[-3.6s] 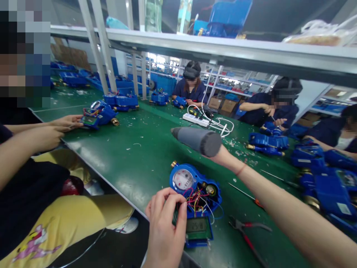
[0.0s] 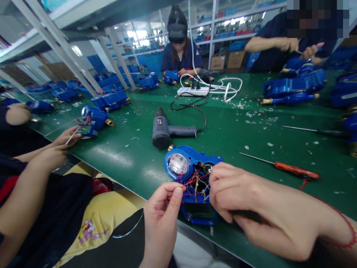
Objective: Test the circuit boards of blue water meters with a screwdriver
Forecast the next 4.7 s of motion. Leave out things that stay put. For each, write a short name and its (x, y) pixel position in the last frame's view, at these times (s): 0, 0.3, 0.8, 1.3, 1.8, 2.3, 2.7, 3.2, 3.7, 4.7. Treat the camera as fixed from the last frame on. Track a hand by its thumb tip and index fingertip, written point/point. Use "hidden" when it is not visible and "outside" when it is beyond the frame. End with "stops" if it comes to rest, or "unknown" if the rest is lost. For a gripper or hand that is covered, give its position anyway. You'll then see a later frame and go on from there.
blue water meter: (190, 173) (187, 172) (186, 172) (188, 171) (187, 172) (182, 170) (184, 171) (184, 170) (183, 170) (181, 168)
LCD circuit board in blue holder: (199, 212) (200, 210) (194, 208) (195, 215) (190, 217) (191, 217) (190, 215) (190, 216) (193, 217) (195, 225)
left hand: (180, 186)/(183, 189) (182, 188)/(186, 193) (175, 186)/(163, 180) (187, 190)/(189, 192) (184, 185)/(188, 192) (185, 189)/(190, 194) (185, 187)/(187, 194) (186, 187)/(188, 190) (187, 188)/(188, 195) (188, 190)/(192, 189)
right hand: (232, 220)/(244, 234) (194, 181)/(194, 182) (195, 180)/(193, 184) (201, 164)/(201, 171) (196, 179)/(193, 183) (187, 182)/(191, 190) (193, 180)/(204, 190) (189, 174)/(193, 182) (189, 177)/(192, 183) (186, 207)/(189, 214)

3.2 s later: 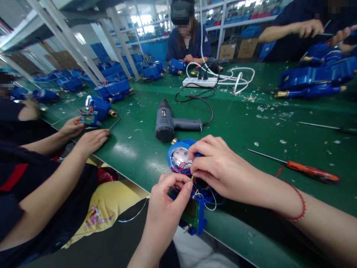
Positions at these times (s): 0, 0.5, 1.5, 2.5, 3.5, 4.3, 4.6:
blue water meter: (188, 165) (188, 165) (185, 163) (187, 165) (193, 166) (196, 167) (193, 166)
LCD circuit board in blue holder: (194, 213) (197, 214) (198, 222) (194, 211) (199, 216) (200, 209) (200, 209)
left hand: (190, 183)/(191, 186) (191, 183)/(192, 191) (192, 185)/(196, 185) (188, 178)/(189, 186) (194, 178)/(195, 181) (169, 195)/(173, 195) (200, 180)/(189, 164)
right hand: (194, 170)/(197, 178) (194, 173)/(197, 179) (191, 205)/(193, 213) (194, 172)/(196, 179) (208, 152)/(211, 160) (225, 182)/(221, 181) (214, 173)/(216, 180)

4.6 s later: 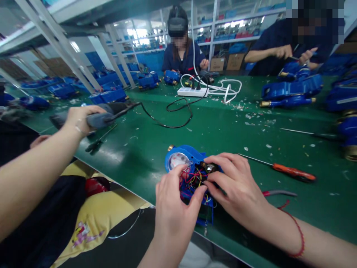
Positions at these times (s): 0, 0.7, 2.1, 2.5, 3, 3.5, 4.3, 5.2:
blue water meter: (189, 171) (192, 171) (214, 167) (214, 167) (209, 167) (190, 203) (194, 199) (196, 201)
LCD circuit board in blue holder: (204, 214) (204, 214) (266, 230) (271, 214) (269, 214) (259, 207) (276, 194) (268, 190)
left hand: (195, 184)/(185, 169) (179, 172)/(174, 170) (244, 225)/(221, 208) (250, 226)/(237, 217) (223, 160)/(217, 147) (193, 205)/(177, 165) (196, 192)/(206, 179) (206, 161)/(204, 161)
right hand: (208, 177)/(210, 184) (222, 186)/(219, 190) (262, 165)/(254, 155) (244, 229)/(252, 187) (248, 223)/(254, 186) (250, 205)/(238, 186) (252, 202)/(239, 159) (252, 191)/(227, 168)

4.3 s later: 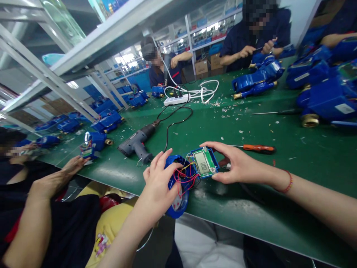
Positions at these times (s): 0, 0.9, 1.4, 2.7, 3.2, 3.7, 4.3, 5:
blue water meter: (176, 186) (170, 184) (175, 176) (167, 194) (166, 189) (169, 191) (174, 185) (168, 185)
LCD circuit board in blue holder: (205, 162) (206, 165) (206, 165) (207, 173) (209, 173) (212, 176) (213, 179) (214, 181)
left hand: (176, 179)/(183, 168) (173, 153)/(174, 154) (193, 193)/(190, 172) (185, 160)/(189, 162) (181, 152)/(182, 159) (187, 153)/(190, 157) (184, 173)/(191, 179) (191, 197)/(199, 205)
right hand: (213, 176)/(201, 147) (211, 168)/(200, 156) (211, 180)/(203, 151) (215, 185)/(211, 158) (216, 184)/(212, 158) (219, 188)/(212, 162) (222, 192)/(211, 165) (222, 193)/(210, 167)

